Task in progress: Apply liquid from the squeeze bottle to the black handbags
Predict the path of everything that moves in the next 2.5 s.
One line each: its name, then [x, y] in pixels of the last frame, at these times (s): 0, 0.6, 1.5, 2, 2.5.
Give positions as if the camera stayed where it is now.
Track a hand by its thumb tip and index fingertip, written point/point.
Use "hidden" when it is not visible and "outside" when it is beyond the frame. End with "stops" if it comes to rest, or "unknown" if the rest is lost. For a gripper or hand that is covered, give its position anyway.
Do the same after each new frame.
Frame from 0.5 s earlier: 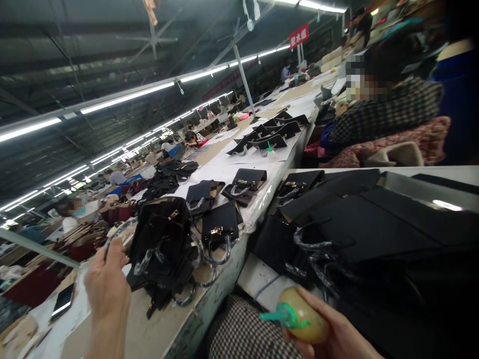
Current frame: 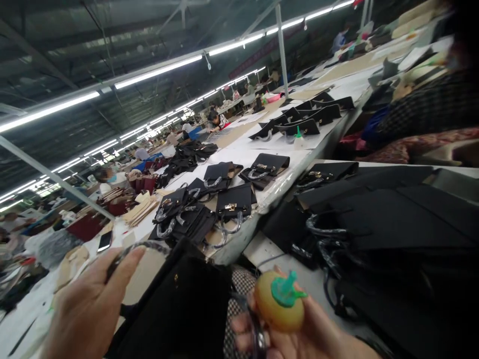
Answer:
yellow squeeze bottle with green nozzle: [279, 301] outside outside [280, 281] [257, 288]
black handbag with gold clasp: [178, 307] [218, 347] [222, 333] [222, 346] [227, 343]
left hand: [136, 253]/[129, 254] outside/[237, 340] [209, 303]/[211, 313] [227, 343]/[231, 330] [231, 322]/[218, 303]
right hand: [279, 268]/[252, 305] [275, 326]/outside [277, 320]/outside [272, 263]/[266, 286] [253, 265]/[246, 286]

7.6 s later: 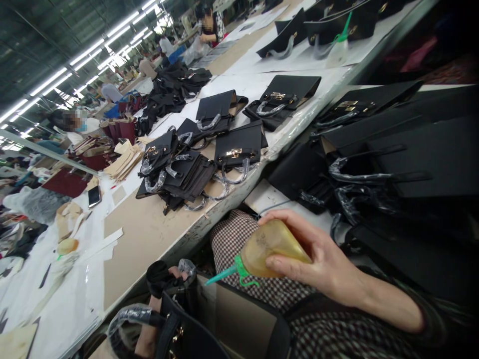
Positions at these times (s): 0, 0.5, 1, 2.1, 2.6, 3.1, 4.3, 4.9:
yellow squeeze bottle with green nozzle: [269, 250] [258, 260] [270, 242] [262, 227] [263, 226] [265, 232] [274, 246] [274, 246]
black handbag with gold clasp: hidden hidden [229, 317] [231, 300] [233, 301] [234, 300] hidden [235, 311]
right hand: [263, 255]/[262, 225] [250, 276]/[251, 237] [260, 250]/[260, 220] [253, 238]/[252, 216] [254, 237]/[253, 214] [259, 243]/[255, 221] [269, 263]/[261, 234] [267, 262]/[262, 232]

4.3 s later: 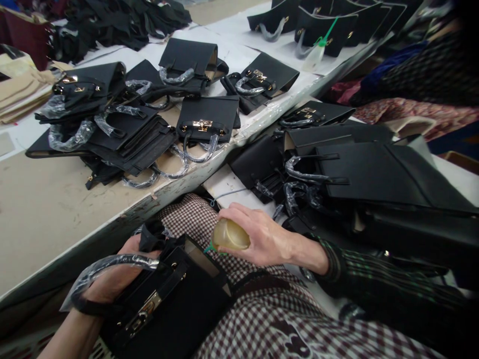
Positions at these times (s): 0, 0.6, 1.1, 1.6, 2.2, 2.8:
yellow squeeze bottle with green nozzle: [228, 234] [229, 236] [238, 246] [245, 213] [226, 222] [224, 227]
black handbag with gold clasp: hidden [170, 309] hidden hidden [164, 276] [165, 276]
right hand: [220, 253]/[217, 221] [218, 253]/[219, 219] [231, 262]/[226, 235] [239, 215]/[238, 201] [217, 237]/[219, 209] [216, 238]/[216, 215]

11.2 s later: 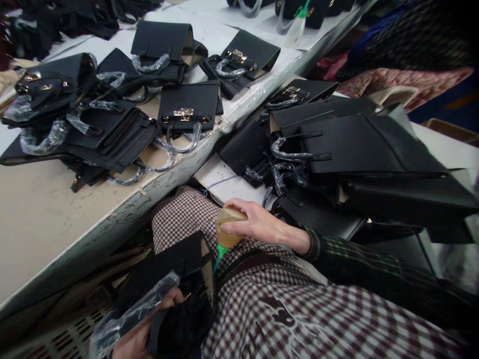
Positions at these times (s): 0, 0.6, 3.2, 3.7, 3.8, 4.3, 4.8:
yellow squeeze bottle with green nozzle: [230, 226] [246, 247] [198, 231] [330, 148] [329, 154] [316, 159] [322, 166]
black handbag with gold clasp: [171, 294] [169, 295] hidden hidden hidden [227, 69] [227, 69]
right hand: [223, 227]/[224, 217] [237, 250]/[234, 227] [185, 255]/[199, 191] [350, 134]/[319, 149] [348, 143]/[320, 152] [331, 148]/[309, 158] [337, 153]/[309, 164]

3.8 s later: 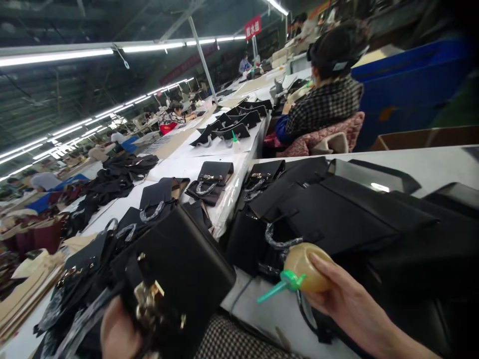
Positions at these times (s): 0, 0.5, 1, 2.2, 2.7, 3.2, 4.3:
yellow squeeze bottle with green nozzle: [307, 269] [303, 266] [310, 285] outside outside outside outside
black handbag with gold clasp: [195, 213] [195, 213] [203, 228] hidden hidden hidden outside
right hand: [311, 259]/[300, 263] [306, 255]/[298, 262] [311, 270]/[299, 280] outside outside outside outside

